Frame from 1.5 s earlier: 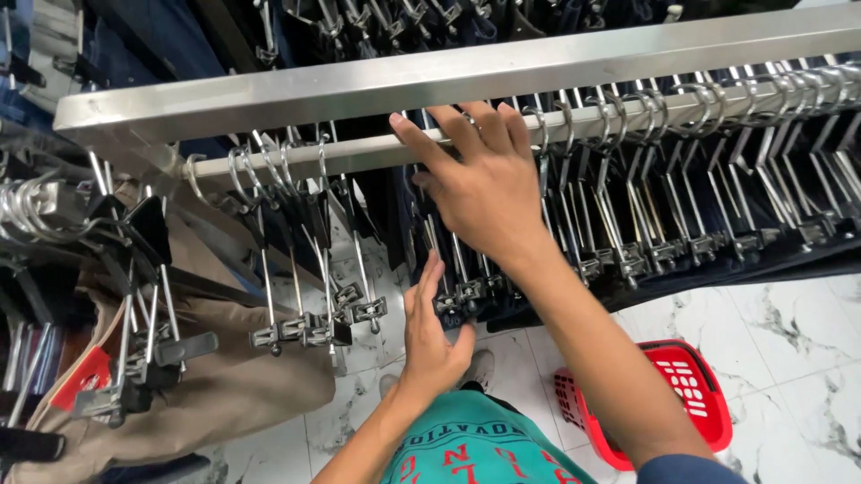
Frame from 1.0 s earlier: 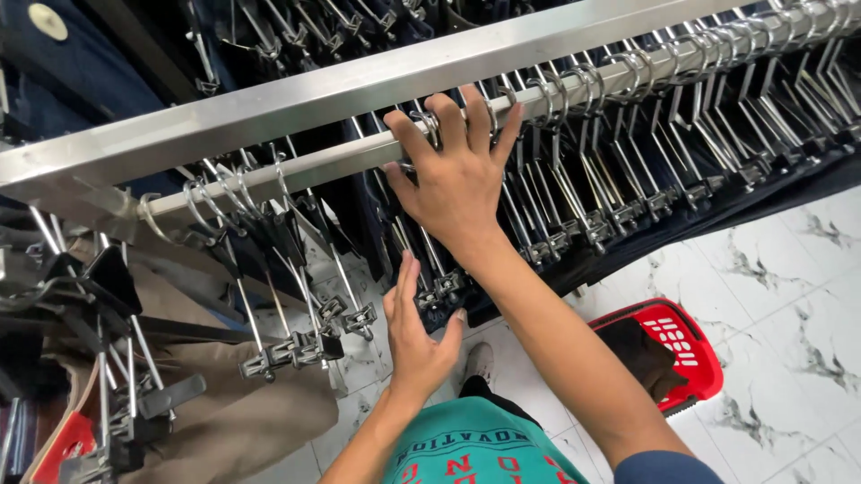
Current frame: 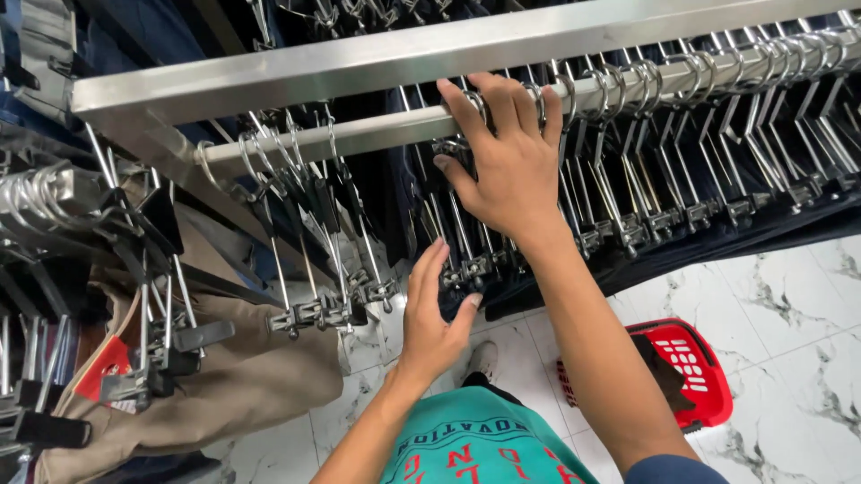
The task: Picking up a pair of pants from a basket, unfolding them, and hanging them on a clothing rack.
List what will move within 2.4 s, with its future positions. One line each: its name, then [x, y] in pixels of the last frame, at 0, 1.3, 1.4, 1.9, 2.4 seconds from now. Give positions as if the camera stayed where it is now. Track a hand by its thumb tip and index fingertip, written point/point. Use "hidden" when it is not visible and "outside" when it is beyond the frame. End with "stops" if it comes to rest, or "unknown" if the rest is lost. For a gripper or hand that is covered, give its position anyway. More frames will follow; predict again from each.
left hand: [472, 299]/[447, 249] [436, 347]/[451, 318] [439, 360]/[456, 336] outside/[491, 483] outside
right hand: [445, 153]/[444, 83] [494, 379]/[489, 359] [517, 404]/[507, 395] outside outside

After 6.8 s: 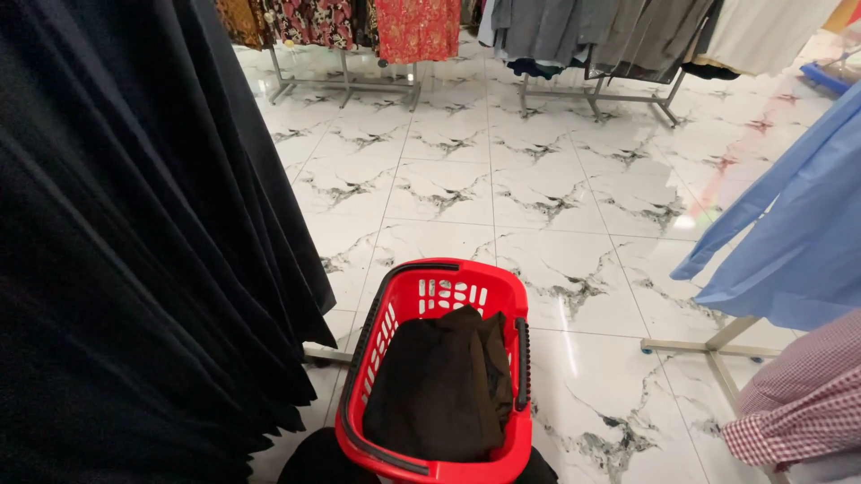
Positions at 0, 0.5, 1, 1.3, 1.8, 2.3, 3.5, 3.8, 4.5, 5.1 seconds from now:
dark brown pants: [444, 384] [444, 384] [444, 384] [444, 384] [453, 386] [448, 382] [474, 378] [473, 380] [468, 383] [472, 389]

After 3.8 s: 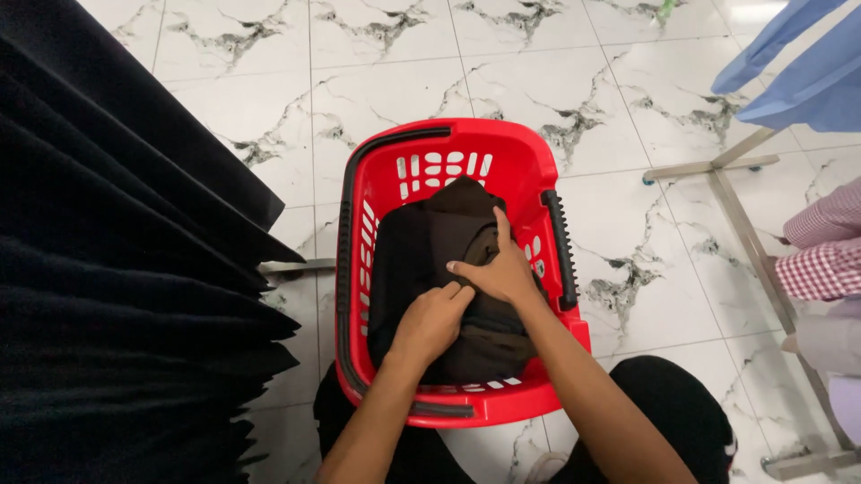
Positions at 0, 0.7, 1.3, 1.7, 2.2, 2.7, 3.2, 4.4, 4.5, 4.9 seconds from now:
dark brown pants: [471, 285] [460, 284] [464, 287] [472, 293] [499, 216] [465, 268] [463, 284] [465, 289] [466, 291] [456, 289]
left hand: [455, 299]/[462, 302] [457, 318]/[448, 275] [428, 290]/[422, 254] [400, 263]/[389, 244] [383, 275]/[363, 240] [424, 288]/[410, 277] [448, 302]/[421, 263] [425, 273]/[425, 265] [447, 289]/[430, 268] [408, 269]/[406, 236]
right hand: [452, 265]/[496, 205] [465, 258]/[472, 236] [455, 264]/[469, 247] [476, 231]/[496, 236] [471, 263]/[457, 262] [432, 345]/[430, 325] [468, 270]/[475, 235] [474, 253]/[479, 212] [462, 250]/[467, 215] [466, 253]/[477, 233]

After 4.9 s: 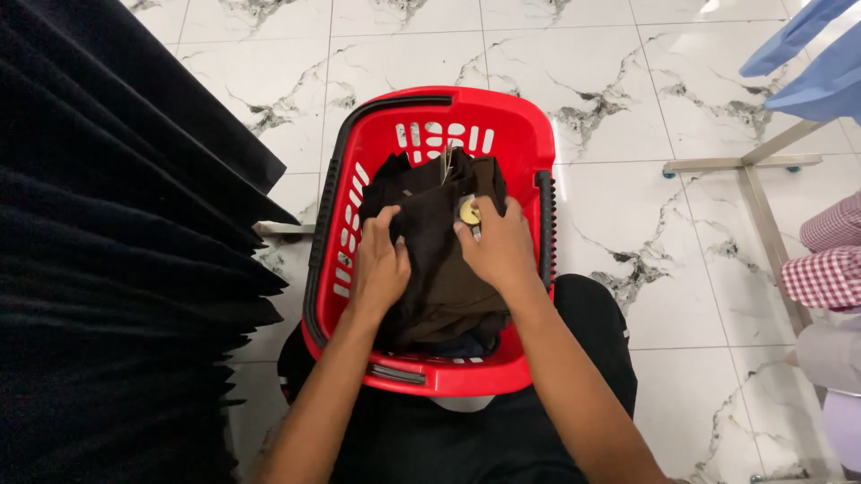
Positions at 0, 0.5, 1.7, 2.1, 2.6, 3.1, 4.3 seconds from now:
dark brown pants: [437, 258] [446, 253] [422, 251] [425, 237] [434, 239] [371, 217] [352, 214]
dark navy pants with tags: hidden hidden hidden hidden hidden [445, 251] [435, 216]
left hand: [399, 241]/[398, 206] [420, 251]/[435, 234] [377, 219]/[372, 235] [407, 235]/[399, 251] [413, 240]/[399, 241] [321, 225]/[335, 231] [396, 243]/[392, 195]
right hand: [459, 229]/[473, 210] [458, 218]/[456, 211] [478, 276]/[500, 236] [438, 218]/[446, 195] [435, 223]/[437, 217] [461, 243]/[484, 212] [431, 255]/[424, 207]

